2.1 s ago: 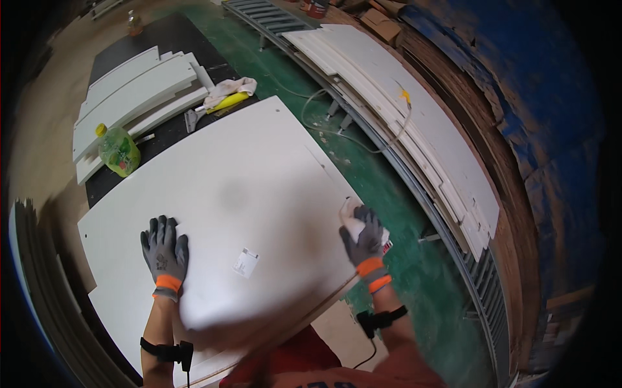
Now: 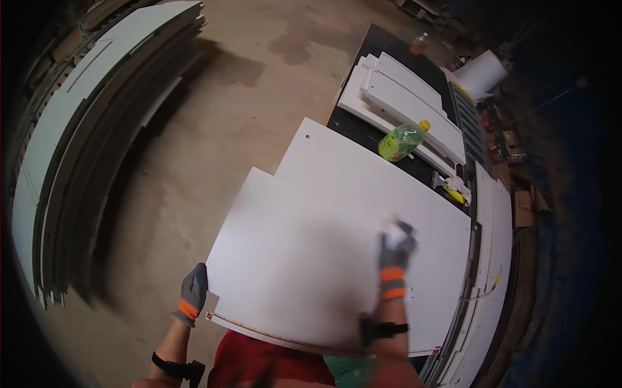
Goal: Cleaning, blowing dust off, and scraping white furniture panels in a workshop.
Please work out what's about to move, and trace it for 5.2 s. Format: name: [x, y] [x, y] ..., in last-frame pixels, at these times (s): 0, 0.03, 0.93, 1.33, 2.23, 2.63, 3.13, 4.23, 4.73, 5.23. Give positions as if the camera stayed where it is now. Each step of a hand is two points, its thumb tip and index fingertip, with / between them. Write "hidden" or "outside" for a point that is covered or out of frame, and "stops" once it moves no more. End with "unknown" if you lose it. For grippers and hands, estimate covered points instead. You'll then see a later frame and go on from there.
stained white wiping cloth: [394, 233] [415, 241] [225, 243] [207, 290] [206, 268] [404, 307] [240, 284] [405, 238] [367, 224] [479, 255]
left hand: [202, 273]/[207, 271] [203, 272]/[208, 270] [164, 289]/[186, 288] [171, 289]/[191, 288] [173, 268]/[184, 261] [173, 229]/[192, 234] [224, 190]/[225, 206] [192, 203]/[186, 210] [203, 213]/[193, 219] [217, 217]/[207, 232]
right hand: [387, 230]/[395, 223] [400, 239]/[409, 232] [237, 260]/[234, 231] [213, 306]/[198, 279] [185, 286]/[180, 258] [385, 302]/[402, 294] [233, 302]/[236, 275] [376, 235]/[390, 222] [340, 237]/[354, 215] [468, 244]/[466, 242]

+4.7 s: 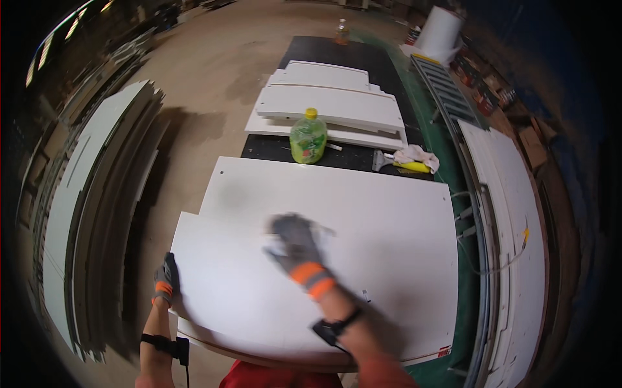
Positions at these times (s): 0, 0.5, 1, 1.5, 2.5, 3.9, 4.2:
long white furniture panel: [306, 286] [303, 287] [296, 280] [249, 284] [119, 276] [104, 159] [102, 169]
stained white wiping cloth: [292, 233] [455, 226] [388, 217] stops
left hand: [169, 255]/[169, 263] [173, 255]/[176, 270] [175, 247]/[179, 266] [142, 264]/[153, 278] [92, 348]/[103, 349] [74, 171]/[76, 176] [85, 173]/[83, 172]
right hand: [271, 251]/[278, 227] [448, 215]/[451, 213] [452, 256]/[465, 248] [393, 238]/[402, 228] [118, 232]/[130, 227] [136, 153]/[146, 158] [122, 150]/[133, 155]

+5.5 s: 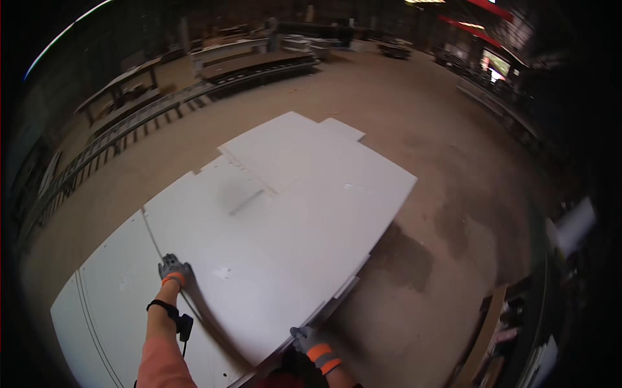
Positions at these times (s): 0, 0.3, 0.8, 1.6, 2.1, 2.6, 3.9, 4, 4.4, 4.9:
long white furniture panel: [248, 267] [240, 251] hidden hidden hidden hidden hidden hidden hidden hidden
left hand: [186, 264]/[170, 254] [226, 277]/[219, 267] outside unknown
right hand: [292, 329]/[294, 338] [337, 381]/[337, 381] outside unknown

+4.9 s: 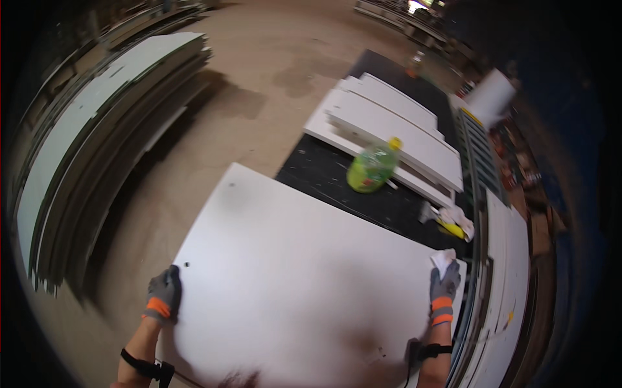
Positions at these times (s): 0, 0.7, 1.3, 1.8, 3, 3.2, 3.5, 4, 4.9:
wide white grooved panel: [311, 301] [262, 279] [245, 288] [241, 330] [226, 344] [239, 336] [228, 343] [232, 341] [266, 315]
stained white wiping cloth: [444, 262] [184, 266] [157, 343] [158, 339] [145, 333] [166, 361] [146, 344] [151, 349] [253, 345]
left hand: [172, 267]/[171, 277] [182, 292]/[183, 290] [170, 350]/[170, 332] [154, 333]/[168, 321] [173, 346]/[165, 331] [159, 330]/[172, 317] [164, 336]/[167, 323] [155, 334]/[170, 326] [155, 328]/[160, 323]
right hand: [435, 270]/[454, 260] [198, 287]/[188, 253] [181, 352]/[158, 335] [185, 347]/[168, 325] [171, 343]/[153, 322] [198, 369]/[175, 350] [174, 349]/[156, 328] [187, 362]/[169, 343] [279, 372]/[276, 334]

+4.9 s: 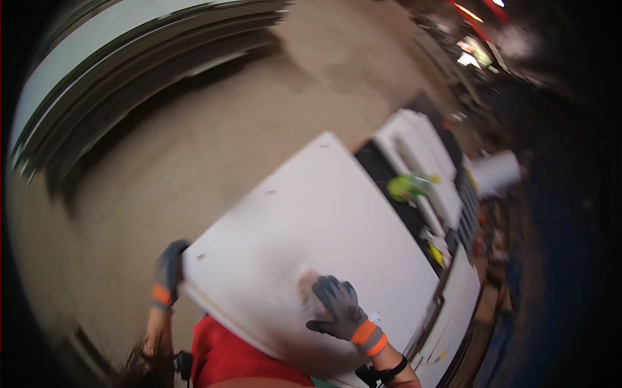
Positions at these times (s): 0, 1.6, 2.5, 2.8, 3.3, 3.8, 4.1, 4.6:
wide white grooved panel: [326, 267] [336, 281] [292, 294] [293, 294] [292, 293] [290, 294] [292, 295] [317, 273]
yellow-handled scraper: [433, 250] [304, 273] [246, 280] [247, 283] [248, 282] [245, 281] [248, 281] [260, 227]
left hand: [183, 251]/[188, 246] [186, 242]/[192, 240] [204, 248]/[205, 242] [203, 248]/[205, 244] [199, 243]/[206, 245] [198, 243]/[207, 246] [199, 246]/[207, 247] [200, 250]/[202, 247]
right hand: [313, 320]/[323, 286] [318, 283]/[308, 261] [259, 293]/[248, 271] [258, 297]/[250, 275] [257, 296]/[250, 272] [254, 294]/[249, 270] [254, 292]/[250, 267] [267, 239]/[270, 217]

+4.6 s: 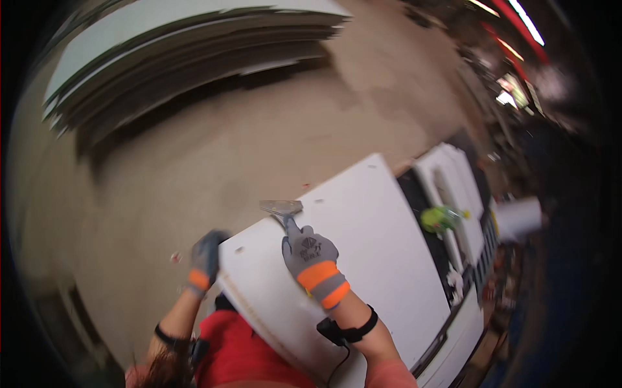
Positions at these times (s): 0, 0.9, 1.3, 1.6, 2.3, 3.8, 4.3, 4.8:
wide white grooved panel: [350, 281] [381, 267] [354, 295] [325, 305] [325, 305] [370, 321] [366, 315] [353, 296]
stained white wiping cloth: [338, 305] [338, 305] [304, 249] [198, 261] [207, 276] [348, 367] outside [387, 377]
yellow-handled scraper: [292, 231] [444, 271] stops
left hand: [223, 244]/[226, 241] [201, 229]/[211, 235] [216, 236]/[222, 234] [166, 253]/[187, 250] [181, 227]/[196, 228] [250, 213]/[241, 198] [244, 203]/[236, 192] [226, 199]/[223, 183]
right hand: [296, 244]/[301, 223] [405, 282]/[415, 266] [294, 269]/[312, 241] [221, 271]/[214, 243] [210, 290]/[208, 266] [333, 359]/[352, 352] outside/[342, 387] [370, 370]/[387, 370]

